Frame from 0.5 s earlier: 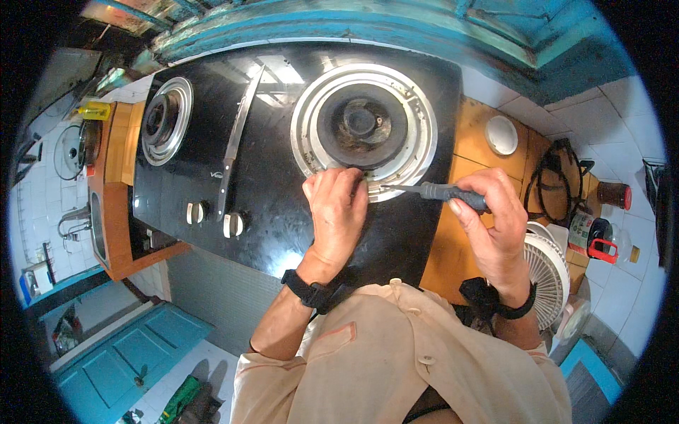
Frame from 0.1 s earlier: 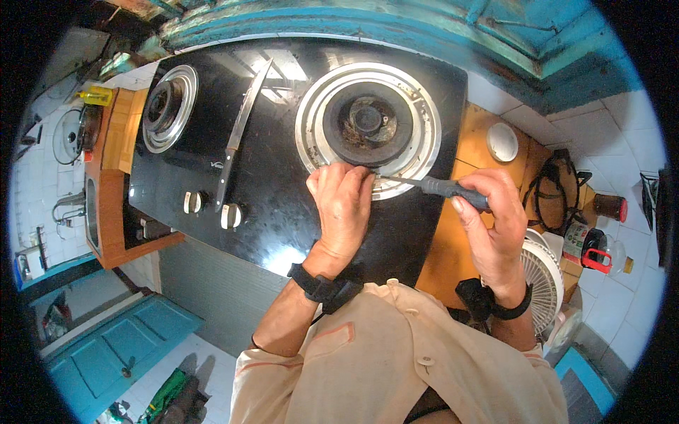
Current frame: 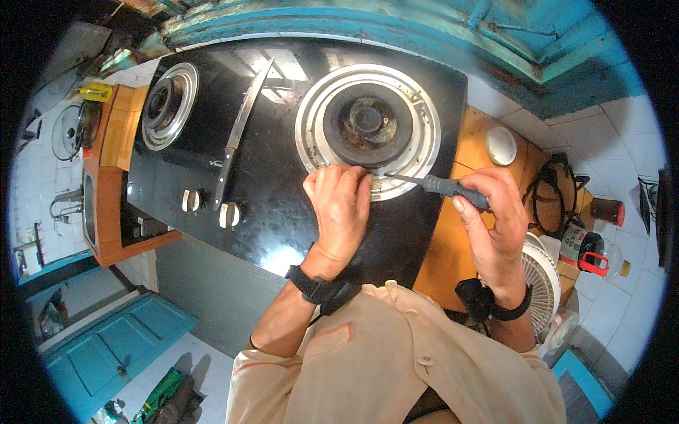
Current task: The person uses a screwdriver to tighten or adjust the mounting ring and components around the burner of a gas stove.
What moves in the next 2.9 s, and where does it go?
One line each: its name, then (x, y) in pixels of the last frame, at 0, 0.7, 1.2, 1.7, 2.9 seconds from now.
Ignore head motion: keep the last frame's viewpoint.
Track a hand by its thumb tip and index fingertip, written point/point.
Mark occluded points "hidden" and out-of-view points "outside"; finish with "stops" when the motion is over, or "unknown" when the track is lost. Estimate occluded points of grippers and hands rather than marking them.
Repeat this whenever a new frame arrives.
dark-handled screwdriver: (438, 185) (424, 189) (429, 185) (428, 187) (419, 168)
left hand: (373, 192)/(369, 185) (374, 193)/(373, 184) (376, 192)/(376, 185) (376, 196)/(379, 186) (379, 215)/(383, 186)
right hand: (461, 212)/(471, 194) (447, 215)/(455, 197) (456, 211)/(462, 192) (455, 211)/(461, 192) (453, 188)/(452, 165)

